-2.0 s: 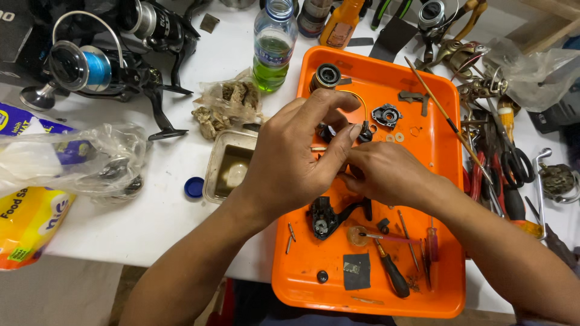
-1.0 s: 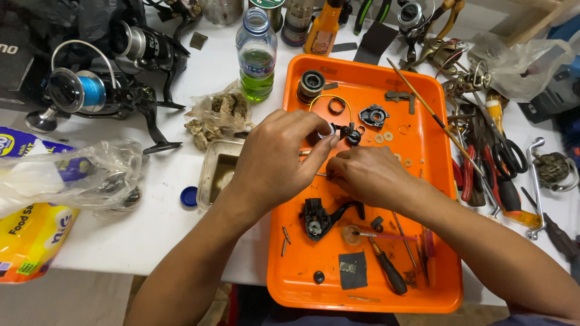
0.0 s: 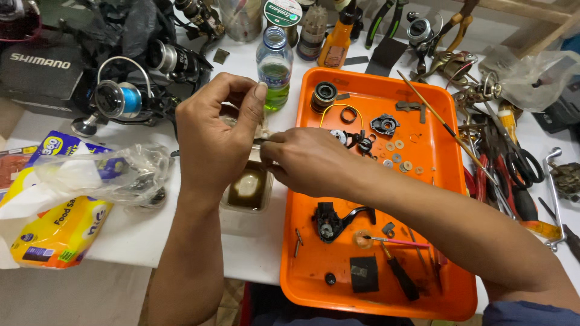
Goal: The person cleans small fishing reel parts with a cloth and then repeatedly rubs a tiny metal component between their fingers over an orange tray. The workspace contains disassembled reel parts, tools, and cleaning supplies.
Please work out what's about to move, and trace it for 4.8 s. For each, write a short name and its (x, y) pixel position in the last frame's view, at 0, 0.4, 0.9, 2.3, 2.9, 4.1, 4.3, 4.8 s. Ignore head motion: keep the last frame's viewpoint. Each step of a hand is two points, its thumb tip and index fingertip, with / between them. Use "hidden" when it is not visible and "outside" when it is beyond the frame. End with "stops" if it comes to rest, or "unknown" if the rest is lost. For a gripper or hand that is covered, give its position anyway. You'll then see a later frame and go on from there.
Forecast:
left hand: (263, 87)/(259, 98) (237, 81)/(234, 95) (241, 78)/(236, 95) (226, 164)/(223, 160) (228, 168)/(228, 165) (229, 170)/(224, 165) (233, 160)/(216, 151) (312, 163)/(313, 164)
right hand: (272, 167)/(277, 164) (259, 151)/(251, 154) (240, 152)/(240, 155) (266, 152)/(261, 142) (243, 150)/(250, 156) (284, 140)/(288, 139) (303, 149)/(303, 150) (322, 154)/(318, 155)

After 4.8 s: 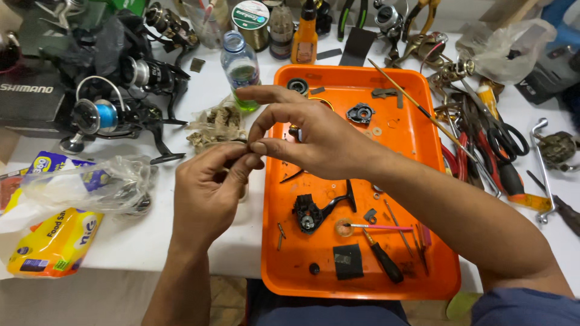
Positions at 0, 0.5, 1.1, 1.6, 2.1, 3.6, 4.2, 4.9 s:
small folded dark sandpaper piece: (370, 216) (370, 216) (360, 212) (358, 181) (346, 181) (351, 174) (349, 177) (347, 180)
tiny thin metal pin: (246, 145) (249, 151) (279, 131) (358, 178) hidden (342, 179) (343, 178) (344, 184)
left hand: (254, 156)/(257, 157) (249, 156)/(245, 151) (273, 135)/(273, 132) (354, 184)/(351, 179) (337, 175)/(333, 171) (337, 184)/(339, 181) (342, 184)/(341, 197) (342, 186)/(348, 180)
right hand: (255, 146)/(254, 147) (376, 198)/(371, 199) (373, 209)/(367, 202) (368, 186)/(366, 177) (352, 180)/(350, 175) (357, 175)/(344, 167) (381, 187)/(371, 177) (357, 181)/(350, 178)

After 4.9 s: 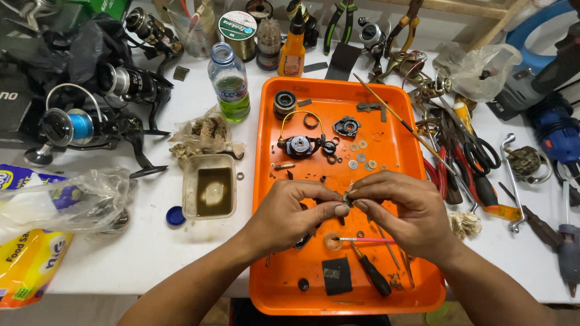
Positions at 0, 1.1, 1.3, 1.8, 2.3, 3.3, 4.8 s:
left hand: (343, 204)/(348, 199) (346, 224)/(347, 215) (345, 223)/(344, 214) (343, 222)/(342, 214) (344, 226)/(339, 215) (345, 230)/(341, 214) (332, 195)/(334, 191)
right hand: (358, 200)/(351, 197) (351, 213)/(350, 210) (348, 213)/(349, 208) (350, 212)/(351, 212) (345, 214)/(354, 218) (348, 211)/(349, 214) (347, 197)/(340, 196)

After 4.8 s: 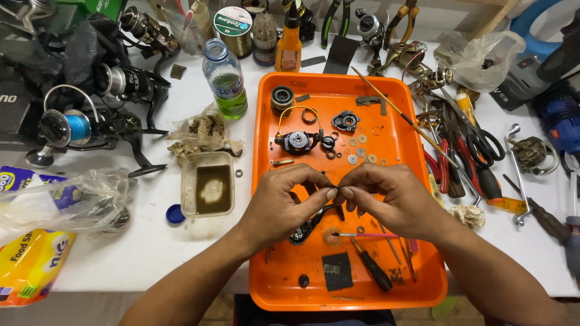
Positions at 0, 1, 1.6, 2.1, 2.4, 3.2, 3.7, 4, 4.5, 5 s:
left hand: (329, 189)/(331, 185) (329, 192)/(332, 190) (332, 198)/(331, 194) (330, 192)/(332, 188) (325, 188)/(326, 185) (328, 197)/(333, 194) (327, 198)/(332, 200) (330, 197)/(333, 197) (339, 197)/(335, 200) (342, 200)/(333, 200)
right hand: (344, 191)/(337, 191) (339, 200)/(339, 187) (341, 196)/(336, 194) (340, 194)/(336, 192) (350, 186)/(345, 182) (339, 203)/(340, 201) (337, 206)/(339, 207) (337, 204)/(339, 204) stops

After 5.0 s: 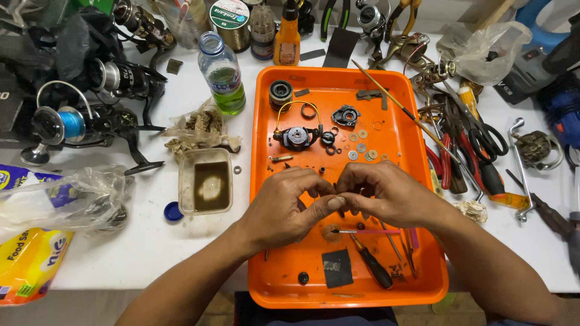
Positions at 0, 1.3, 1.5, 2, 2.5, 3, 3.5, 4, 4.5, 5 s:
left hand: (342, 198)/(333, 196) (346, 208)/(332, 201) (343, 205)/(331, 200) (345, 205)/(331, 203) (346, 211)/(330, 204) (344, 208)/(329, 200) (346, 214)/(329, 204) (344, 212)/(329, 201) (340, 206)/(327, 198) (337, 197)/(325, 196)

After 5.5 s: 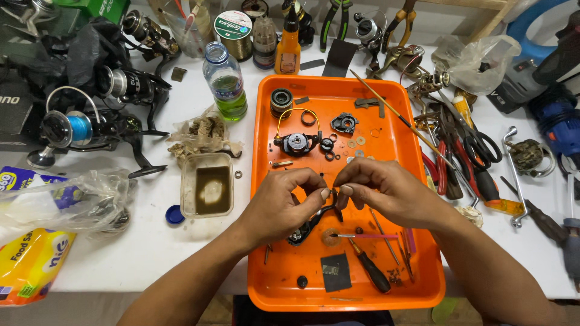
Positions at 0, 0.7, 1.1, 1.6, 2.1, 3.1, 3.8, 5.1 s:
small folded dark sandpaper piece: (335, 191) (334, 189) (340, 179) (339, 182) (339, 182) (337, 192) (334, 189) (338, 186)
left hand: (325, 189)/(326, 194) (330, 190)/(332, 190) (328, 188)/(330, 188) (328, 185)/(330, 185) (327, 186)/(334, 185) (328, 190)/(332, 189) (320, 184)/(321, 185) (330, 192)/(334, 194)
right hand: (343, 187)/(334, 189) (335, 187)/(337, 200) (344, 181)/(341, 184) (342, 185)/(334, 178) (343, 184)/(340, 184) (339, 202)/(346, 212) (345, 191)/(343, 199) (344, 188)/(341, 177)

